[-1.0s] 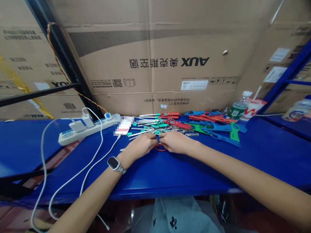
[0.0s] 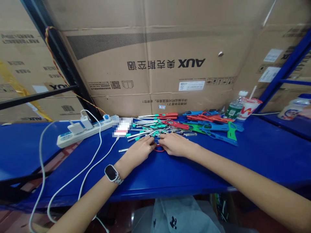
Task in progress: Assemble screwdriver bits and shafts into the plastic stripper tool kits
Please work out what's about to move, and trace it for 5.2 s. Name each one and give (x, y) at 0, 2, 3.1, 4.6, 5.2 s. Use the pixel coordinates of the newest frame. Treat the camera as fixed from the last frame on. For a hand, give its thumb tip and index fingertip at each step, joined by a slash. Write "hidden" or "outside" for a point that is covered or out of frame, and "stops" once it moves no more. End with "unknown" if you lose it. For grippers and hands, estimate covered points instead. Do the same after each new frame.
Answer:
left hand: (154, 146)/(156, 147) (149, 153)/(158, 148) stops

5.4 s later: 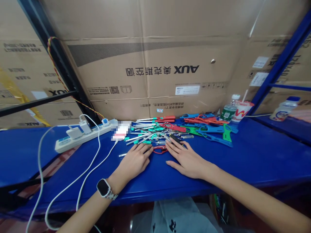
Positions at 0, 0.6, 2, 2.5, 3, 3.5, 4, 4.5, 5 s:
small green trigger piece: hidden hidden hidden (160, 139) (160, 144) (158, 148) (159, 148) stops
left hand: (148, 156)/(155, 148) (148, 138)/(152, 137) (154, 136)/(155, 129) (162, 142)/(162, 137) (157, 143)/(160, 143) (156, 146)/(158, 146) (156, 146)/(159, 147) stops
right hand: (166, 163)/(163, 145) (165, 135)/(162, 134) (155, 130)/(156, 131) (159, 137)/(161, 135) (162, 139)/(162, 139) (166, 146)/(164, 138) (166, 146)/(164, 140) stops

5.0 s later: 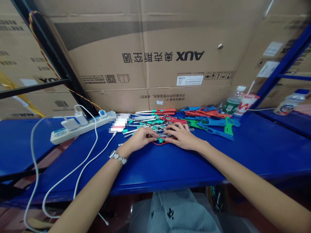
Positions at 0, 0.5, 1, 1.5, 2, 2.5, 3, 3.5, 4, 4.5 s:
left hand: (157, 139)/(160, 139) (157, 139)/(160, 140) (156, 145)/(157, 145) (157, 143)/(156, 146) (157, 143)/(155, 147) (156, 143)/(155, 147) (157, 143)/(155, 147) (156, 143)/(154, 146) (163, 145)/(161, 137) (163, 143)/(161, 134)
right hand: (165, 139)/(162, 134) (162, 138)/(162, 133) (160, 140)/(160, 139) (160, 140)/(161, 140) (160, 139)/(161, 140) (160, 139)/(159, 139) (161, 138)/(160, 139) (160, 143)/(159, 141) (168, 144)/(164, 136) (169, 147)/(165, 136)

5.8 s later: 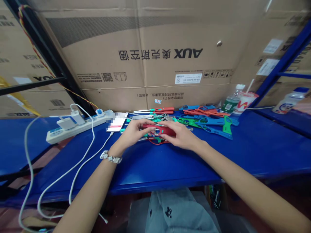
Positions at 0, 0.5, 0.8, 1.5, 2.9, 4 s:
red plastic casing half: (165, 130) (161, 139) (161, 139) (162, 138) (163, 139) (161, 142)
left hand: (155, 129)/(157, 126) (144, 139)/(145, 136) (142, 141)/(146, 140) (145, 141)/(149, 139) (160, 144)/(155, 140) (161, 148)/(156, 134)
right hand: (163, 135)/(155, 124) (161, 144)/(158, 138) (162, 144)/(158, 137) (163, 144)/(159, 137) (163, 143)/(161, 138) (162, 148)/(162, 140)

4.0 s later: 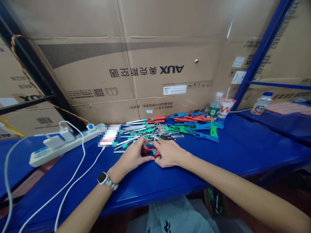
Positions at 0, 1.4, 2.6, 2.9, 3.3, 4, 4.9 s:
red utility lighter body with metal tube: (151, 153) (146, 142) (130, 138) (134, 138) (143, 140) (145, 141) (146, 138)
red plastic casing half: (154, 152) (147, 147) hidden hidden hidden hidden (145, 139)
small green collar: hidden hidden hidden (156, 125) (164, 125) (155, 134) (147, 136)
left hand: (154, 158)/(149, 145) (148, 114)/(144, 125) (134, 138)/(132, 144) (138, 139)/(135, 144) (146, 140)/(143, 146) (147, 140)/(145, 145) (151, 145)/(151, 126)
right hand: (156, 158)/(155, 149) (152, 145)/(153, 145) (141, 142)/(142, 140) (155, 127)/(157, 127) (164, 122)/(162, 124) (156, 132)/(160, 129) (149, 136)/(152, 134)

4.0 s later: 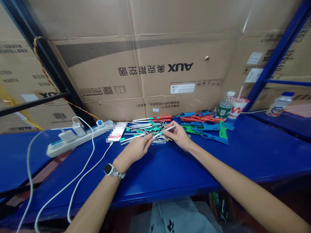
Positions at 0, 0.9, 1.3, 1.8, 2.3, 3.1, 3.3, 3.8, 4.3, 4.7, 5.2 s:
red utility lighter body with metal tube: (151, 139) (153, 136) (155, 133) (156, 134) (158, 133) (154, 152) (154, 153) (164, 151) (159, 151) (152, 155) (152, 155)
red plastic casing half: hidden (152, 137) (152, 134) (154, 136) (156, 137) (159, 151) (159, 152) (168, 150) (163, 150) (158, 153) (158, 153)
black and yellow screwdriver: (174, 138) (174, 138) (174, 138) (174, 138) (174, 138) (174, 138) (174, 138) (173, 138) (169, 130) (167, 117) (160, 128)
small green collar: (162, 133) (155, 134) (166, 126) (166, 126) (168, 120) (142, 153) (143, 154) (140, 156) (137, 159) (134, 161) (134, 161)
left hand: (153, 138)/(151, 142) (157, 143)/(158, 125) (152, 137)/(149, 138) (154, 140)/(152, 141) (162, 140)/(160, 142) (137, 134)/(140, 146) (147, 134)/(146, 148) (169, 151)/(166, 147) (167, 155)/(162, 151) (155, 142)/(153, 143) (143, 136)/(146, 139)
right hand: (162, 130)/(167, 128) (155, 134)/(159, 132) (167, 121)/(169, 125) (163, 123)/(166, 126) (155, 133)/(156, 134) (156, 157)/(151, 147) (155, 158)/(151, 149) (174, 140)/(175, 137) (168, 132)/(171, 132) (158, 120)/(161, 122) (152, 131)/(154, 132)

